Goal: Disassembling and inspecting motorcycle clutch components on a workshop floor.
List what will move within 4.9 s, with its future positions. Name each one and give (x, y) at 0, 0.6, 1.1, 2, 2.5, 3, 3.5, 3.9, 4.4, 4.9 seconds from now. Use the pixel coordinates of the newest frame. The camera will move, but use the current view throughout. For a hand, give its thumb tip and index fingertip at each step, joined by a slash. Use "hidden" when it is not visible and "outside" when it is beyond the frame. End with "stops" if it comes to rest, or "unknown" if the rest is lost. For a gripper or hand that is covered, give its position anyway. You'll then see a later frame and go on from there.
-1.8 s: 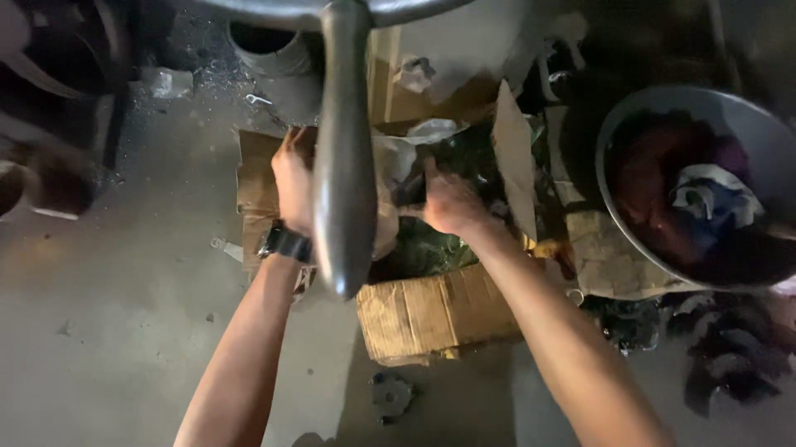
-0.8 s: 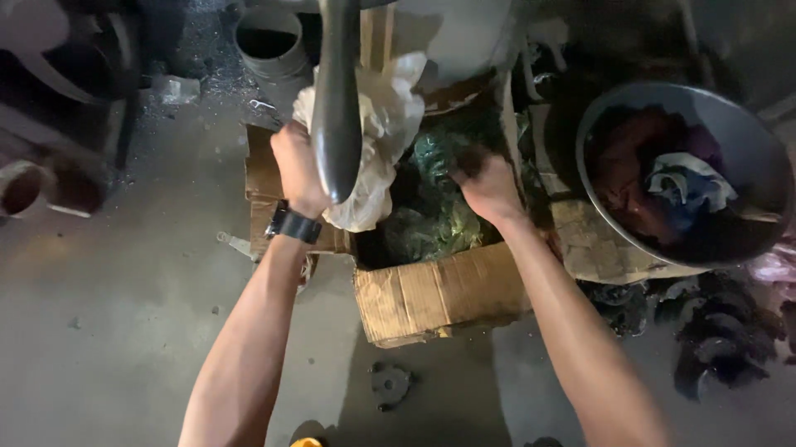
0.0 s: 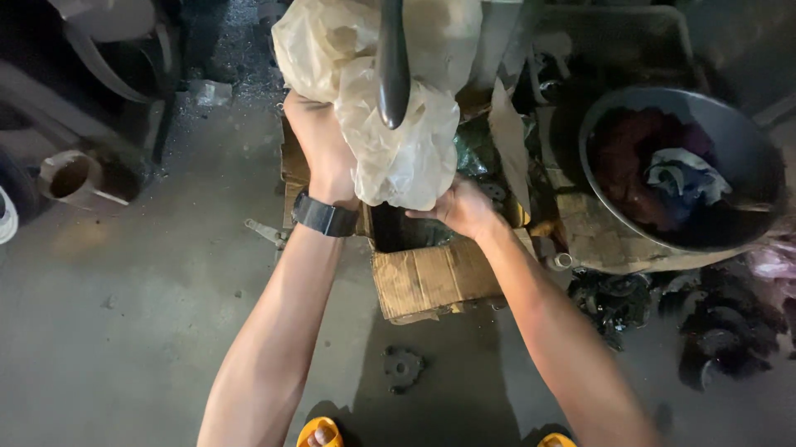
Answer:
white plastic bag: (392, 112) (397, 108) (375, 118) (304, 161) (107, 311) (204, 325) (205, 332) stops
cardboard box: (435, 236) (435, 236) (435, 236) (435, 236) (435, 236) (435, 236) (435, 236) (404, 197) (398, 191) (411, 199)
left hand: (369, 77)/(362, 66) (380, 72)/(372, 56) (323, 112)/(324, 101) (240, 161)/(250, 149) (38, 323)/(43, 299) (248, 353)/(225, 310) (389, 259)/(361, 220) (417, 261)/(360, 205) stops
right hand: (439, 175)/(413, 173) (461, 170)/(436, 179) (445, 155)/(432, 148) (407, 192)/(397, 195) (426, 193)/(449, 188) (450, 203)/(463, 189) (456, 202)/(463, 187) (448, 182)/(450, 176) (429, 166)/(433, 173) (400, 162)/(406, 157)

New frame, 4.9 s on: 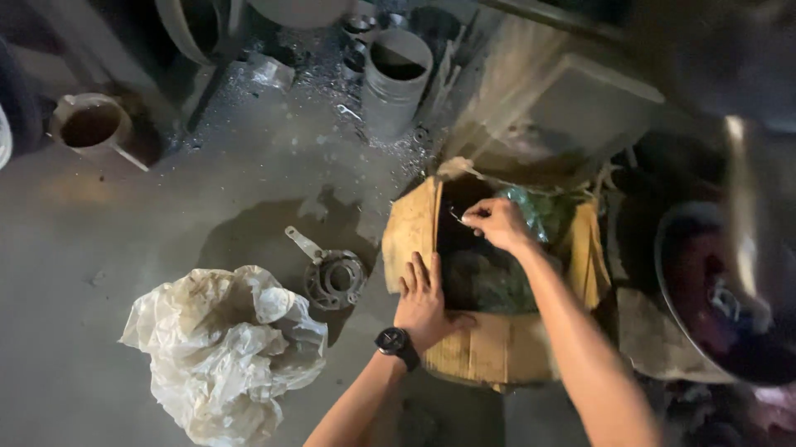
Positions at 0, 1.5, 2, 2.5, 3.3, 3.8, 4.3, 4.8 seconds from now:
cardboard box: (498, 273) (519, 279) stops
metal clutch plate with pins: (463, 221) (469, 353) (526, 339) (451, 316) (495, 350) (517, 376) (519, 382) (520, 382)
curved clutch shoe: hidden hidden hidden hidden outside (576, 416) stops
left hand: (476, 326)/(429, 252) (392, 311)/(499, 323) (537, 331)/(538, 307) (448, 283)/(458, 284) (498, 328)/(498, 326) (521, 353)/(522, 344) (526, 358)/(528, 354) (532, 363)/(537, 362)
right hand: (468, 218)/(472, 213) (574, 340)/(572, 322) (670, 376)/(659, 342) (661, 434)/(661, 426) outside/(578, 427) (568, 438)/(583, 402) stops

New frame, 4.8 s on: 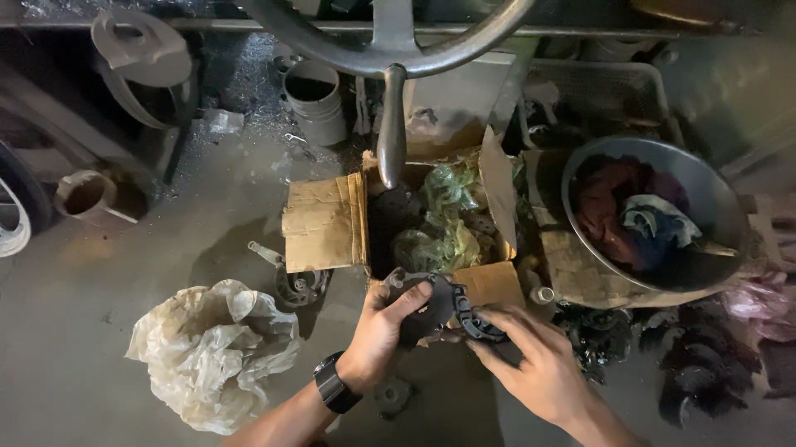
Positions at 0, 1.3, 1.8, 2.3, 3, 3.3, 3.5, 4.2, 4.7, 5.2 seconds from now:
cardboard box: (429, 230) (429, 230) (429, 230) (429, 230) (429, 230) (429, 230) (429, 230) (429, 230) (421, 216) (419, 217)
metal clutch plate with pins: (420, 305) (424, 308) (418, 302) (412, 299) (453, 326) (452, 331) (472, 365) (463, 388) (459, 380) (459, 380)
curved clutch shoe: (478, 322) (480, 317) (562, 311) (591, 364) hidden hidden hidden hidden hidden hidden
left hand: (424, 285)/(436, 287) (428, 304)/(439, 295) (422, 300)/(429, 294) (417, 296)/(426, 287) (449, 312)/(455, 308) (461, 319)/(463, 314) (467, 326)/(447, 282) (393, 266)/(385, 243) (397, 300)/(391, 260) (394, 296)/(389, 260)
right hand: (477, 345)/(483, 311) (477, 343)/(481, 299) (540, 326)/(559, 290) (580, 358)/(599, 348) (502, 336)/(496, 312) (482, 349)/(478, 327) (507, 375)/(505, 351) (476, 387)/(483, 379) (456, 262)/(457, 261) (417, 195)/(423, 203)

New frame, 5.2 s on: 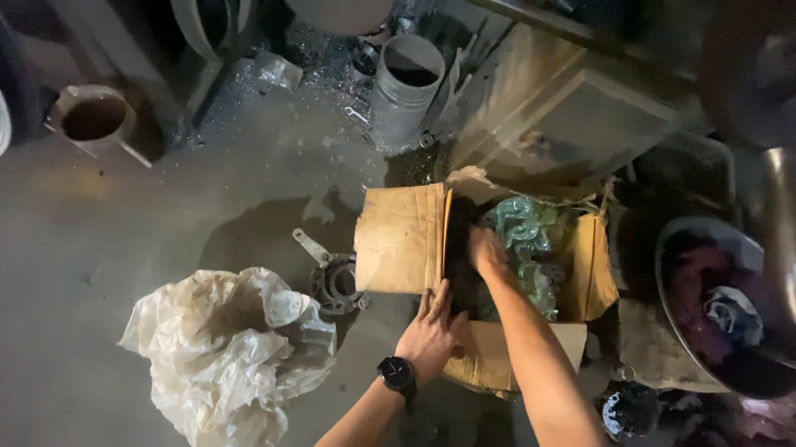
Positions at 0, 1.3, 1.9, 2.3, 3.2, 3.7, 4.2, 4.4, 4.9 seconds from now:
cardboard box: (507, 273) (527, 295) stops
dark metal clutch plate with pins: hidden (468, 343) (574, 389) (565, 375) (585, 392) (578, 394) (589, 395) (582, 394) (569, 388)
dark curved clutch shoe: hidden hidden (607, 422) outside outside outside outside outside outside
left hand: (459, 352)/(461, 310) (468, 340)/(472, 329) (570, 392)/(574, 367) (559, 377)/(564, 358) (587, 400)/(589, 377) (579, 398)/(581, 377) (588, 407)/(590, 381) (582, 404)/(585, 382) (578, 402)/(579, 381)
right hand: (476, 230)/(477, 238) (557, 446)/(558, 436) (584, 427)/(598, 422) outside/(611, 445) outside outside outside outside/(619, 444) outside/(598, 443)

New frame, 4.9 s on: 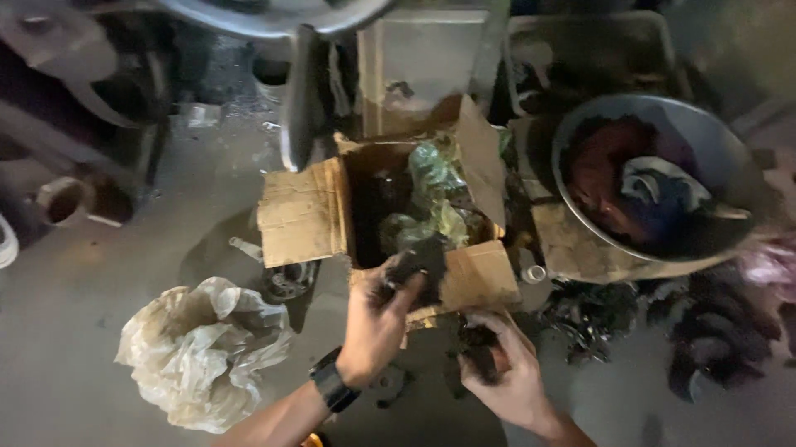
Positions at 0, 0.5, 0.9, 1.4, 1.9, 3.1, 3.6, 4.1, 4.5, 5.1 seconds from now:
pale green plastic bag of parts: (429, 227) (429, 227) (429, 227) (429, 227) (429, 227) (429, 227) (429, 227) (429, 227) (429, 227) (416, 217)
dark metal clutch plate with pins: (417, 271) (417, 271) (411, 270) (457, 370) (434, 419) hidden hidden (430, 399) stops
grey metal clutch plate with pins: (389, 385) (389, 385) (389, 385) (389, 385) (389, 385) hidden (671, 393) hidden hidden hidden
dark curved clutch shoe: (479, 348) (570, 337) hidden hidden hidden hidden hidden hidden hidden hidden
left hand: (423, 279)/(429, 263) (417, 283)/(415, 260) (414, 278)/(418, 261) (421, 343)/(434, 288) (405, 318)/(389, 254) (375, 293)/(378, 265) (378, 286)/(389, 261) (387, 319)/(368, 262) (393, 315)/(380, 255) (392, 301)/(379, 246)
right hand: (466, 360)/(475, 314) (557, 344)/(573, 317) (561, 327)/(566, 312) (475, 365)/(475, 360) (446, 409)/(444, 397) (414, 385)/(415, 381) (671, 412)/(671, 413) (761, 358)/(765, 352) (544, 316)/(537, 283) (439, 217)/(455, 208)

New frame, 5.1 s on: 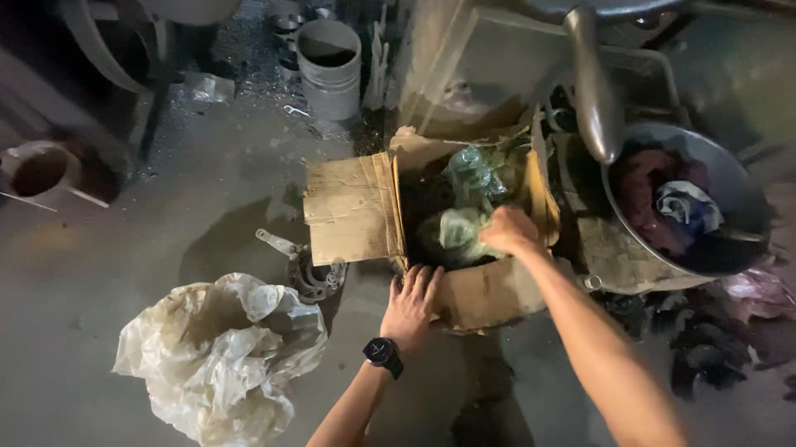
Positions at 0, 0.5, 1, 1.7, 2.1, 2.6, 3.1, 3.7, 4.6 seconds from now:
pale green plastic bag of parts: (458, 236) (471, 208) (483, 165) (531, 188) (502, 229) (415, 260) (414, 267) (418, 268) (376, 333)
left hand: (444, 319)/(439, 264) (446, 316)/(442, 260) (448, 320)/(443, 260) (448, 320)/(439, 272) (426, 321)/(411, 288) (387, 314)/(387, 284) (362, 295)/(395, 274) (365, 296)/(399, 278) (345, 339)/(362, 331)
right hand: (483, 238)/(494, 230) (490, 208)/(515, 193) (513, 160)/(530, 148) (606, 165)/(591, 165) (557, 213)/(549, 208) (458, 257)/(452, 243) (438, 235)/(432, 223) (441, 228)/(430, 211) (387, 330)/(390, 327)

